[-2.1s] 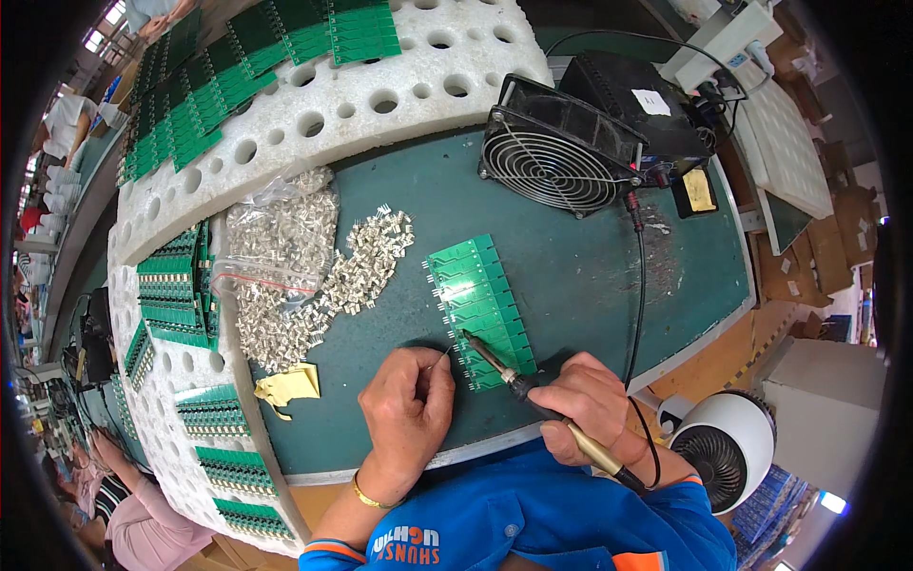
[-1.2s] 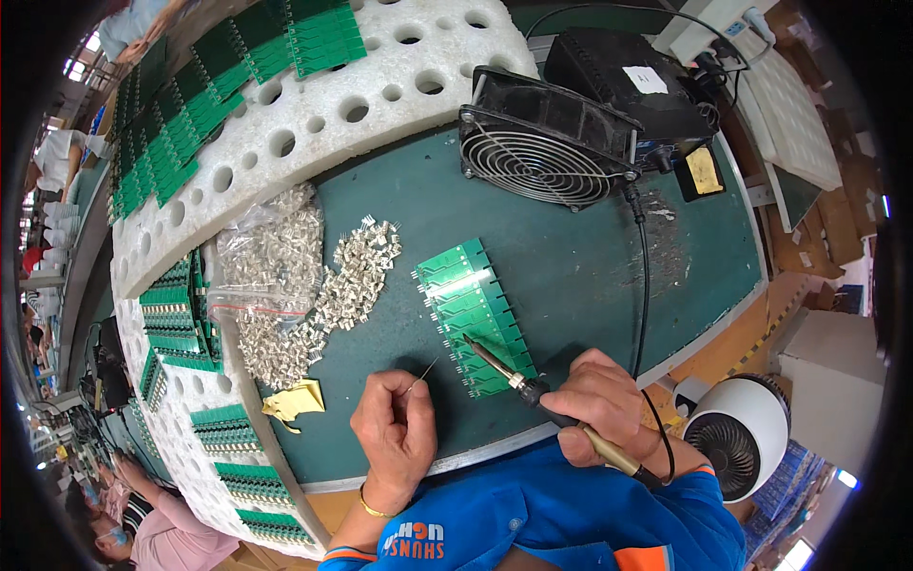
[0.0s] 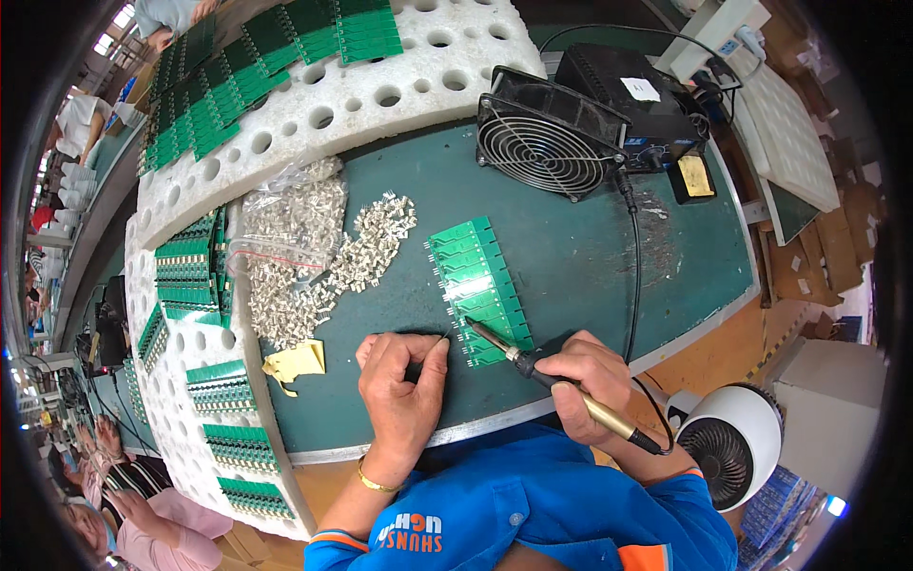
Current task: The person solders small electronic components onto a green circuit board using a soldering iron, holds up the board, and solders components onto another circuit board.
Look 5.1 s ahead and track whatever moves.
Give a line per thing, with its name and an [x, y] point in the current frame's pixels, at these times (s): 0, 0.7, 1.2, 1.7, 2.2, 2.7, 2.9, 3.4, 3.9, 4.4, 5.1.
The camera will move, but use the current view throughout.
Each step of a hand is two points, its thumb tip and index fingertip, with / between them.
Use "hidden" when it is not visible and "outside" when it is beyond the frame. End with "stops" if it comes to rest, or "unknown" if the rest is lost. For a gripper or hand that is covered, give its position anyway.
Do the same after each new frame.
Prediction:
right hand: [545, 388]/[546, 364] [542, 383]/[542, 363] [542, 383]/[541, 362] [540, 383]/[540, 367] [545, 385]/[541, 368] [531, 398]/[535, 379] [526, 407]/[535, 381] [525, 412]/[534, 382] [535, 414]/[541, 384] [542, 409]/[546, 384] [548, 399]/[548, 380]

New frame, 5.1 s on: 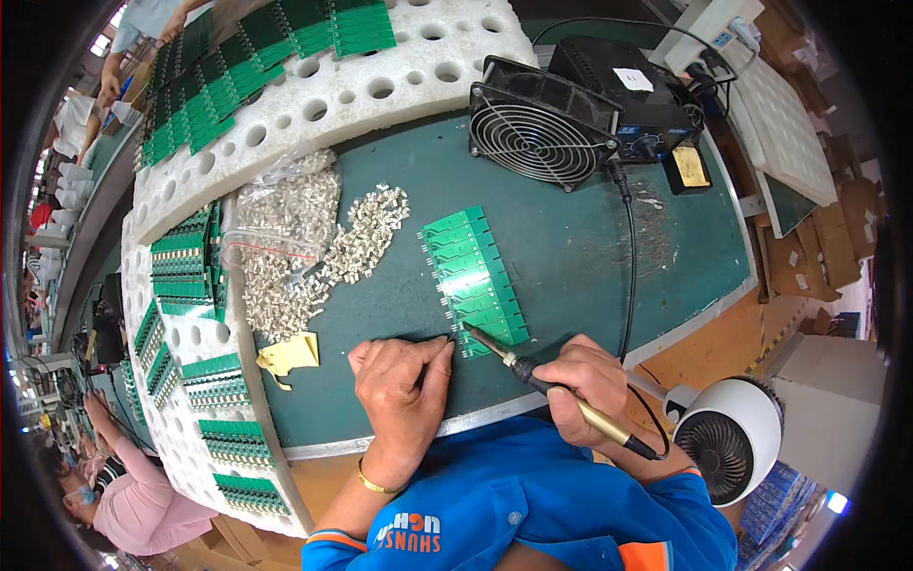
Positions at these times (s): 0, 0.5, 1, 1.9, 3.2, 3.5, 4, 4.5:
thin solder wire: [452, 337] [454, 335] [455, 335] [456, 335] [460, 337] [460, 336] [457, 337] [413, 349]
left hand: [446, 347]/[441, 347] [446, 344]/[443, 346] [448, 347]/[446, 348] [447, 346]/[446, 348] [452, 348]/[450, 349] [451, 348]/[449, 349] [448, 348]/[447, 350] [417, 357]/[404, 370]
right hand: [544, 390]/[544, 371] [538, 388]/[541, 371] [535, 397]/[538, 374] [535, 396]/[538, 374] [524, 418]/[534, 384] [524, 420]/[533, 387] [525, 425]/[536, 388] [536, 423]/[543, 388]

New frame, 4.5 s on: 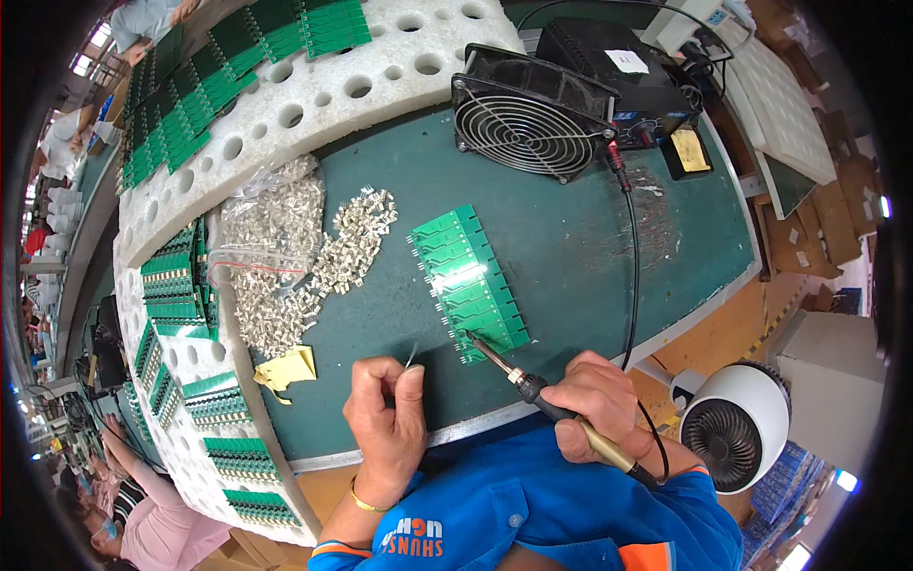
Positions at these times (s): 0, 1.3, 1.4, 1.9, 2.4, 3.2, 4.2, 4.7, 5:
thin solder wire: [411, 357] [452, 362] stops
left hand: [415, 365]/[403, 379] [442, 370]/[439, 370] stops
right hand: [540, 429]/[546, 392] [546, 414]/[547, 389] [546, 413]/[547, 388] [546, 406]/[548, 388] [545, 402]/[547, 391] [546, 403]/[547, 393] [541, 421]/[543, 401] unknown

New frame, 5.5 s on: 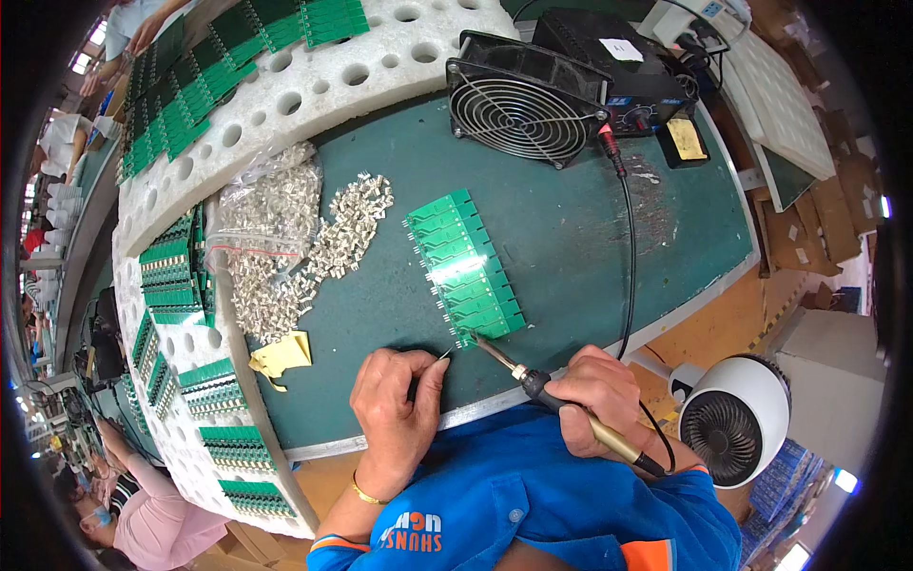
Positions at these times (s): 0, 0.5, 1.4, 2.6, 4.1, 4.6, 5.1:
soldering iron with gold handle: [559, 400] [556, 401] [557, 402] [564, 387] [573, 379] [572, 387] [572, 388]
thin solder wire: [447, 353] [454, 352] [450, 350] [423, 356] [442, 346] stops
left hand: [435, 361]/[427, 365] [443, 361]/[434, 366] [444, 360]/[434, 367] [422, 365]/[411, 375] [459, 347]/[467, 350] [457, 345]/[465, 351] unknown

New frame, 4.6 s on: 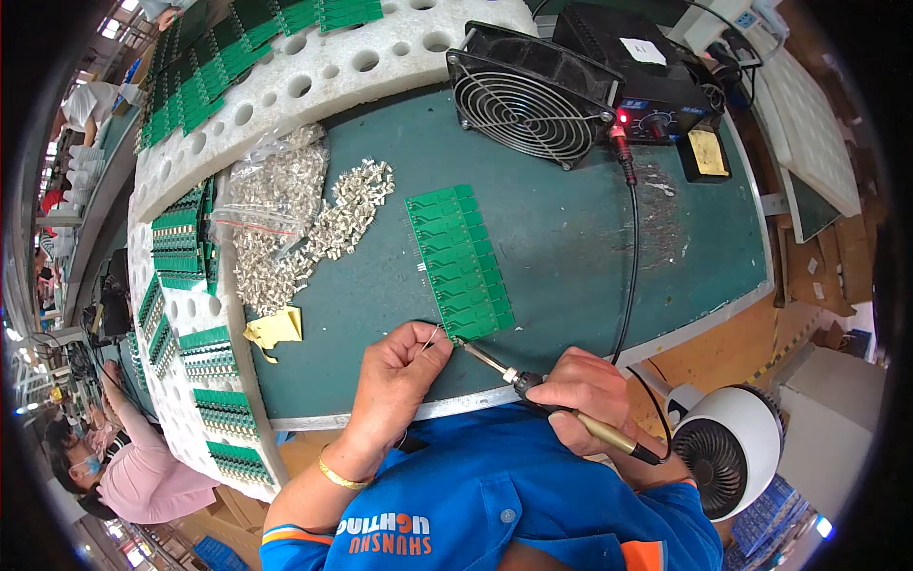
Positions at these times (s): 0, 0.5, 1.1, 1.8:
right hand: [542, 417]/[533, 394] [540, 415]/[531, 393] [542, 410]/[533, 393] [560, 416]/[555, 395]

